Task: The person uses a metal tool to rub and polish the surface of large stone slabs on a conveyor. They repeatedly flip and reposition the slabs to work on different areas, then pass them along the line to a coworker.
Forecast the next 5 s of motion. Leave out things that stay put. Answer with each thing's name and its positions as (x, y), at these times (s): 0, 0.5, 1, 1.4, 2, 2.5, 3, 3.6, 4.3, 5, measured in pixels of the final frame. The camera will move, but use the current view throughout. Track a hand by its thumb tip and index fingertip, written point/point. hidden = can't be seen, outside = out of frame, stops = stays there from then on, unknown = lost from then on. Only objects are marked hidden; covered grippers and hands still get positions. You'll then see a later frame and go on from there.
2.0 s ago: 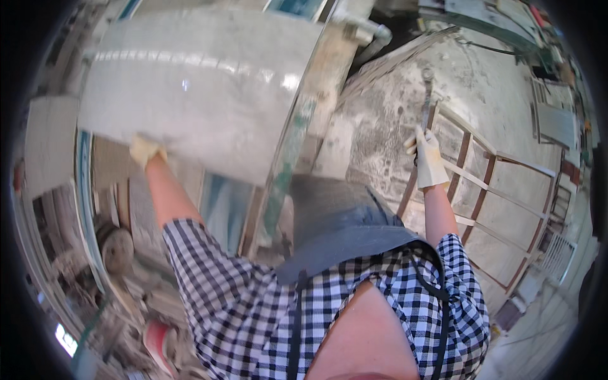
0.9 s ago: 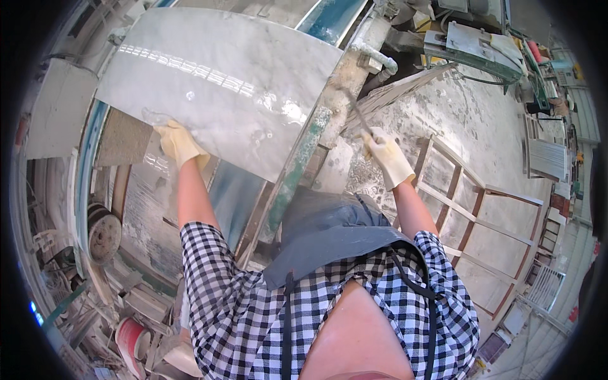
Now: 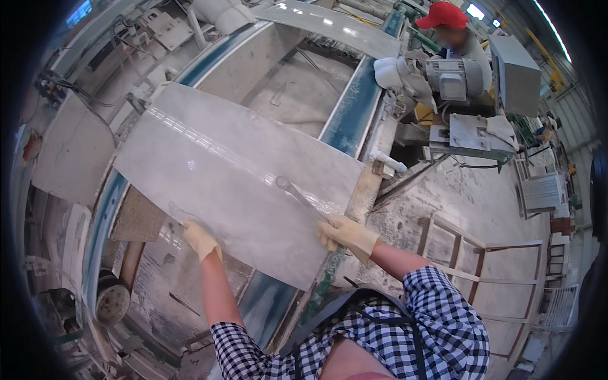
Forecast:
metal ring wrench: (310, 206) (305, 214) (304, 220) (301, 220) stops
right hand: (320, 225)/(322, 235) (318, 231)/(321, 237) (317, 234)/(318, 240) stops

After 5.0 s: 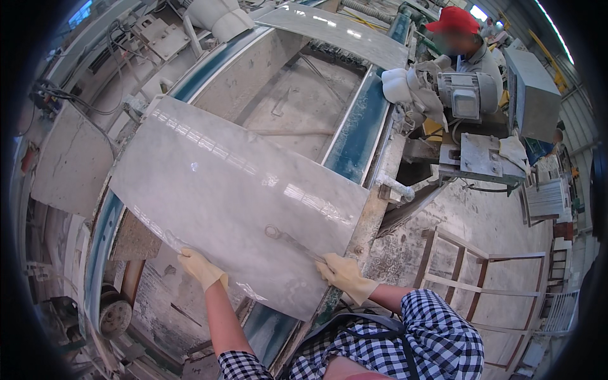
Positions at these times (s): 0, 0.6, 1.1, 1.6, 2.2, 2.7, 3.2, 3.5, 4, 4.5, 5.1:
metal ring wrench: (301, 247) (300, 248) (300, 248) (305, 244) (302, 237) (296, 237) (282, 340) (274, 333) (273, 329) (286, 317) (309, 298)
polished gray marble slab: (236, 200) (235, 201) (235, 201) (231, 202) (228, 203) (247, 218) stops
left hand: (183, 250)/(186, 250) (182, 250)/(185, 251) (183, 250)/(185, 251) (185, 247)/(193, 247) (186, 243)/(190, 238) (251, 343)/(233, 334) (299, 341)/(274, 333) (299, 339)/(277, 333) (299, 339)/(280, 334) (309, 337)/(293, 326) (319, 319)/(303, 299)
right hand: (317, 265)/(320, 262) (316, 265)/(321, 263) (317, 265)/(320, 263) (320, 261)/(321, 260) (317, 253)/(320, 251) (309, 258)/(311, 252) (297, 336)/(297, 331) (292, 328)/(291, 323) (289, 327)/(294, 323) (301, 322)/(302, 317) (322, 310)/(328, 313)

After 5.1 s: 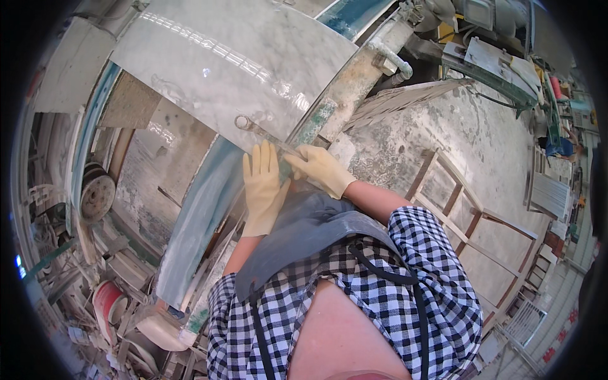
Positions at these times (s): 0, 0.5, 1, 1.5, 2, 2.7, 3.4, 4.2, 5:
metal ring wrench: (276, 142) (277, 142) (279, 141) (302, 134) (347, 133) (337, 121) (338, 42) (333, 41) (333, 37)
polished gray marble slab: (233, 59) (233, 59) (233, 59) (233, 59) (233, 59) (230, 65) (220, 55) (225, 52) (225, 52)
left hand: (287, 179)/(272, 145) (287, 182)/(270, 147) (285, 178)/(262, 145) (279, 170)/(267, 146) (185, 108)/(171, 109) (179, 93)/(192, 102) (181, 93)/(193, 92) (178, 101)/(189, 106) (181, 104)/(191, 109)
right hand: (288, 157)/(295, 167) (287, 157)/(294, 167) (291, 156)/(297, 167) (309, 155)/(312, 167) (340, 146)/(337, 161) (333, 137)/(330, 152) (336, 52)/(341, 47) (333, 54)/(339, 53) (336, 54)/(341, 54)

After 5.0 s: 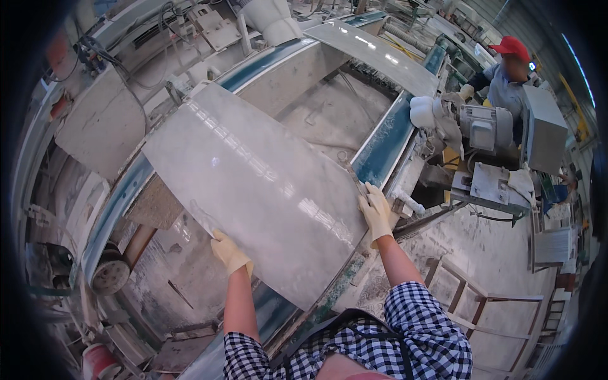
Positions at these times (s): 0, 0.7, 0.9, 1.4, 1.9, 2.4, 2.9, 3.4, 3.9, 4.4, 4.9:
metal ring wrench: (357, 180) (358, 182) (392, 191) (407, 296) (421, 312) (458, 281) (360, 164) (376, 127) (391, 137) (400, 147) (403, 148)
polished gray marble slab: (258, 185) (257, 188) (263, 198) (233, 211) stops
left hand: (215, 231)/(222, 235) (212, 224)/(221, 227) (212, 222)/(215, 226) (296, 288)/(281, 270) (302, 279)/(282, 262) (311, 287)/(295, 280) (229, 183)/(209, 171) (224, 136)/(203, 132) (225, 133)/(204, 132) (229, 139)/(206, 137) (228, 139)/(205, 134)
right hand: (360, 199)/(363, 196) (360, 193)/(362, 184) (386, 214)/(385, 203) (405, 304)/(403, 309) (420, 317)/(417, 320) (453, 289)/(447, 293) (361, 173)/(357, 177) (372, 132)/(372, 139) (386, 144)/(386, 152) (395, 153)/(393, 160) (398, 155)/(396, 161)

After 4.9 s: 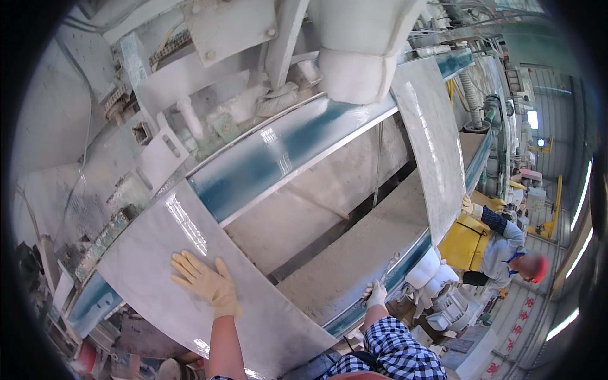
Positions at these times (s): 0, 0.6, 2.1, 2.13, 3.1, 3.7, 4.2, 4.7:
metal ring wrench: (384, 275) (387, 277) (377, 272) (377, 271) (377, 268) (321, 311) (296, 310) (290, 318)
right hand: (376, 279)/(371, 284) (378, 278)/(375, 284) (372, 270)/(365, 276) (371, 270)/(364, 276) (369, 267)/(362, 272) (316, 316)/(314, 318) (293, 321)/(295, 324) (288, 327)/(287, 326)

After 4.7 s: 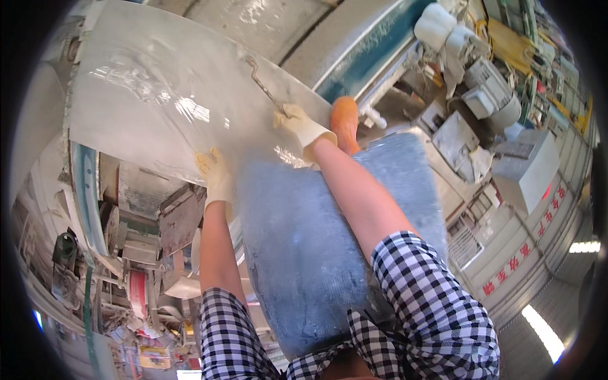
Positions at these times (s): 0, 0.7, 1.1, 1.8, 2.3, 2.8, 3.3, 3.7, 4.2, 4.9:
metal ring wrench: (272, 98) (475, 213) (530, 127) hidden hidden hidden outside hidden hidden hidden
left hand: (222, 163)/(213, 146) (207, 303)/(195, 286) (150, 296)/(126, 264) unknown
right hand: (271, 110)/(273, 113) (473, 215)/(466, 212) (531, 128)/(522, 135) unknown

